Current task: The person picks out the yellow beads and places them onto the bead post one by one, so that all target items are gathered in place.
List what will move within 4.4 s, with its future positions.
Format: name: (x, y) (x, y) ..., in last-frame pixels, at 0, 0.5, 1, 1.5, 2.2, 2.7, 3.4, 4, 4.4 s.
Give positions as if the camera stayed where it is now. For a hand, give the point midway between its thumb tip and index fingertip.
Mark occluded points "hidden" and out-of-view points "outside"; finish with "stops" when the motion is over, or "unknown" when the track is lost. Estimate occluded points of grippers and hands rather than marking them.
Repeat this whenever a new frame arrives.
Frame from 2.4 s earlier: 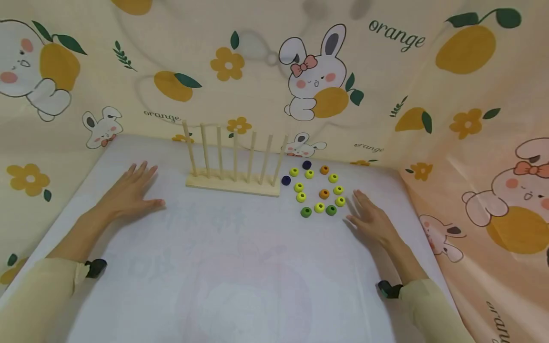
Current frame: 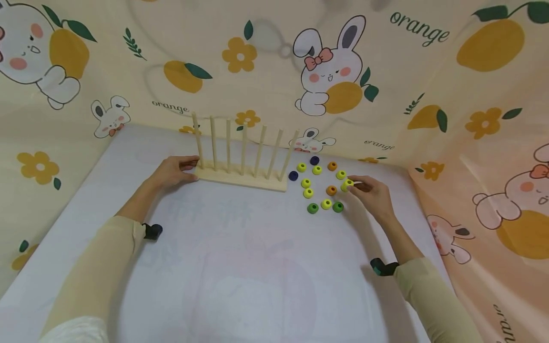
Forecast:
yellow bead: (348, 183) (339, 165) (326, 149) (312, 133) (299, 120) (285, 114) (253, 108) (227, 101) (215, 103)
right hand: (353, 183) (343, 165) (332, 149) (318, 134) (305, 121) (289, 116) (259, 110) (233, 102) (221, 104)

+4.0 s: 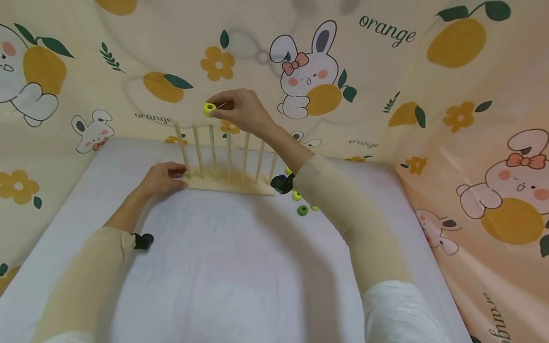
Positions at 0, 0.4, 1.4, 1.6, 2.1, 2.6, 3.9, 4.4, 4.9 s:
yellow bead: (209, 109) (198, 111) (175, 121) (174, 123) (190, 175) stops
right hand: (214, 109) (202, 111) (181, 122) (181, 123) (185, 117) (214, 112) (282, 122) (303, 134) (320, 150)

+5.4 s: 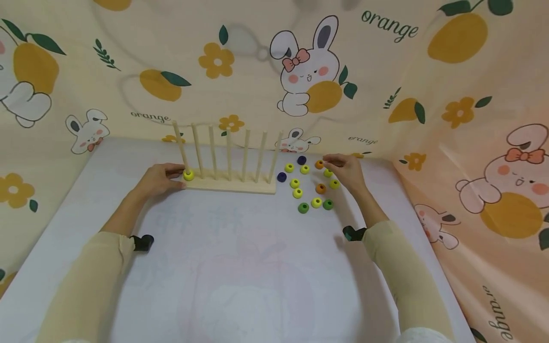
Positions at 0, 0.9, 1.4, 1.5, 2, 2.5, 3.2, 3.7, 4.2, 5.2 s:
yellow bead: (328, 172) (328, 172) (329, 172) (329, 172) (329, 171) (330, 164) (327, 154) (317, 146) (307, 135) (278, 118)
right hand: (328, 161) (336, 170) (335, 170) (335, 170) (335, 169) (334, 162) (330, 154) (319, 147) (310, 136) (278, 119)

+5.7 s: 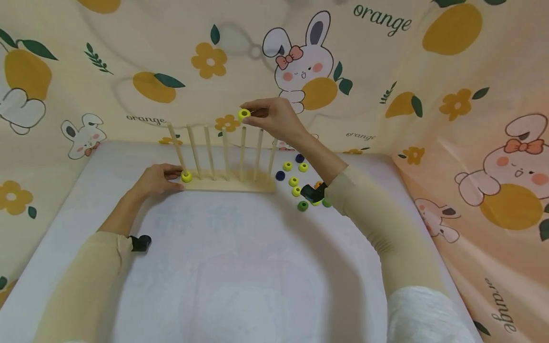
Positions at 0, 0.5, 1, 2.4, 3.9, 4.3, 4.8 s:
yellow bead: (244, 114) (226, 113) (204, 113) (167, 122) (186, 173) stops
right hand: (248, 115) (229, 114) (208, 114) (173, 121) (203, 114) (227, 116) (257, 115)

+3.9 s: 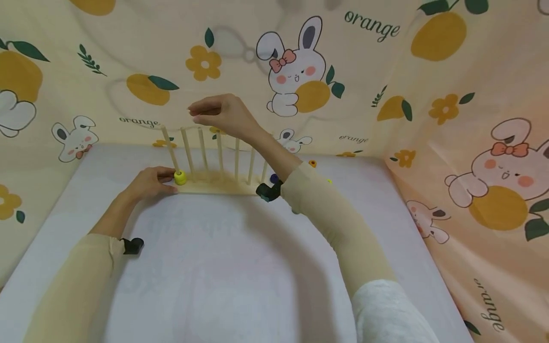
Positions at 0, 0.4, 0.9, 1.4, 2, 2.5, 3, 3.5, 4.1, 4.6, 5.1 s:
right hand: (198, 116) (221, 118) (251, 117) (278, 123) (303, 141) (319, 154) (328, 168) (336, 177) (337, 184) stops

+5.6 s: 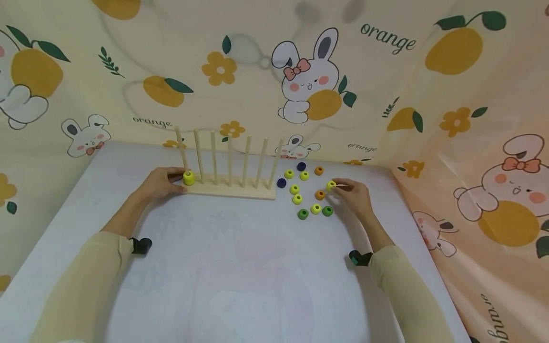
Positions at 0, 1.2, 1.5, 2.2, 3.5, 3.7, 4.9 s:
yellow bead: (331, 184) (315, 160) (308, 149) (298, 130) (244, 116) (235, 114) (190, 117)
right hand: (337, 184) (320, 160) (314, 149) (304, 129) (250, 115) (241, 114) (194, 118)

